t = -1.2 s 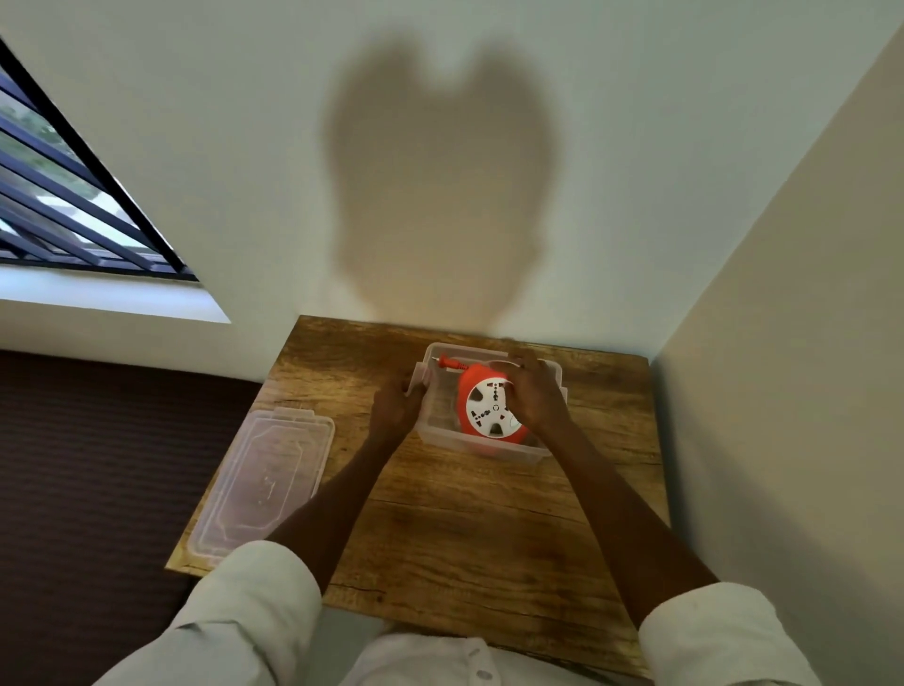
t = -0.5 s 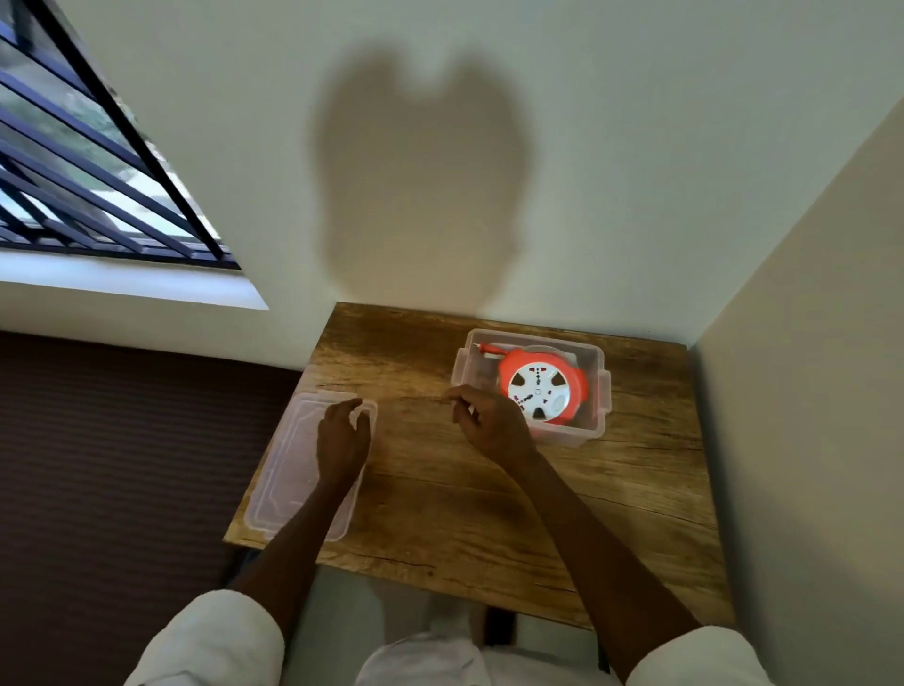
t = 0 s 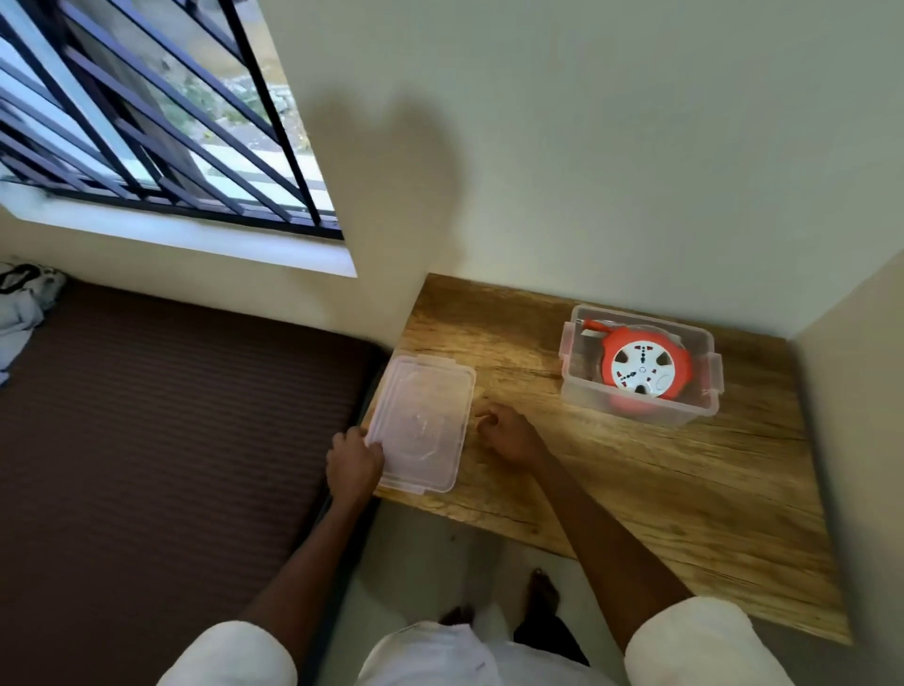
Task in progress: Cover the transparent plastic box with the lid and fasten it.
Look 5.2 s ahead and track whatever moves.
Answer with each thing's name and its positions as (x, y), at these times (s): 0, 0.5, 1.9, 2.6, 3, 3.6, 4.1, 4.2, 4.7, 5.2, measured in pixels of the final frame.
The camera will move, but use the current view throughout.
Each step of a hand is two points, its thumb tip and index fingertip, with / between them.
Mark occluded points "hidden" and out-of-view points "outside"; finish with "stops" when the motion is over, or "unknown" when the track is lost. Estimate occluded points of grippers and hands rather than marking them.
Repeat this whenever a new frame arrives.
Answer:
red and white round power strip reel: (644, 365) (644, 365) (644, 365) (644, 365) (643, 366) (636, 380) stops
transparent plastic box: (640, 368) (640, 368) (640, 368) (635, 372) (633, 369) (626, 381) stops
transparent plastic lid: (421, 421) (421, 402) (653, 352) (650, 351) (652, 351) (644, 366) stops
left hand: (376, 443)/(363, 437) (367, 413)/(368, 411) (568, 388)/(568, 338) (563, 348)/(568, 347) (564, 339)/(565, 342) (558, 349)/(562, 355) (543, 327)/(556, 338) (557, 344)/(563, 337) (583, 374)/(553, 342) (578, 372)/(551, 340)
right hand: (484, 422)/(475, 415) (498, 424)/(489, 422) (719, 401)/(724, 390) (725, 381)/(719, 382) (720, 374)/(711, 378) (723, 391)/(705, 394) (715, 392)/(709, 392) (714, 391)/(712, 387) (695, 397)/(720, 383) (702, 398)/(724, 376)

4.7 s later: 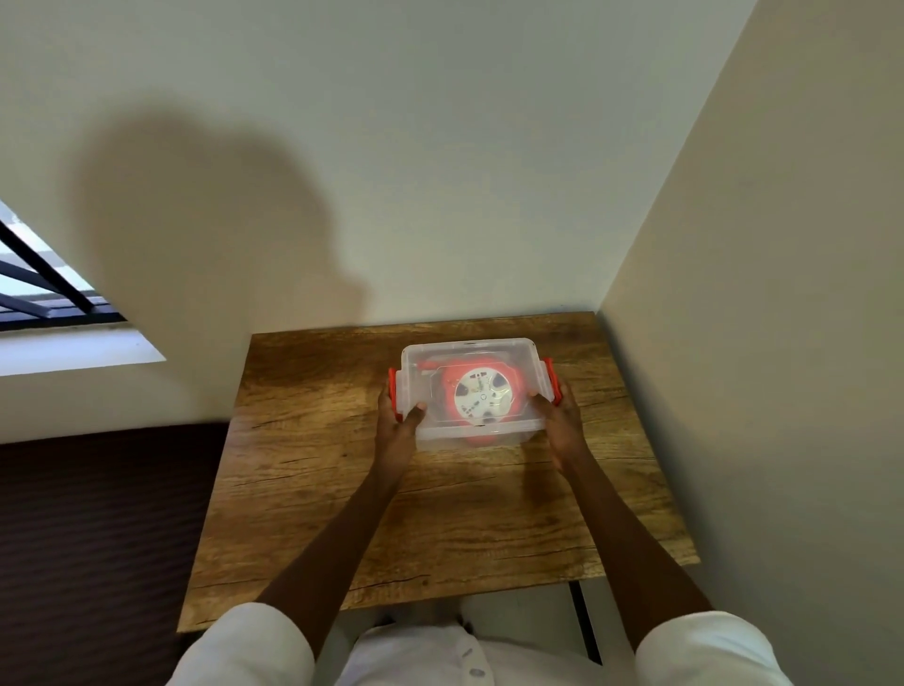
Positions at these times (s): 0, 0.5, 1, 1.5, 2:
red and white round power strip reel: (483, 393) (482, 393) (467, 398) (371, 376) (292, 362)
transparent plastic box: (475, 396) (472, 397) (459, 401) (366, 388) (291, 375)
transparent plastic lid: (475, 385) (472, 386) (458, 392) (364, 381) (289, 368)
left hand: (426, 404)/(391, 379) (422, 403)/(389, 377) (403, 416)/(390, 382) (369, 474)/(356, 432) (287, 458)/(260, 414)
right hand: (529, 394)/(547, 372) (534, 393)/(547, 366) (482, 416)/(502, 378) (419, 396)/(420, 364) (319, 372)/(341, 337)

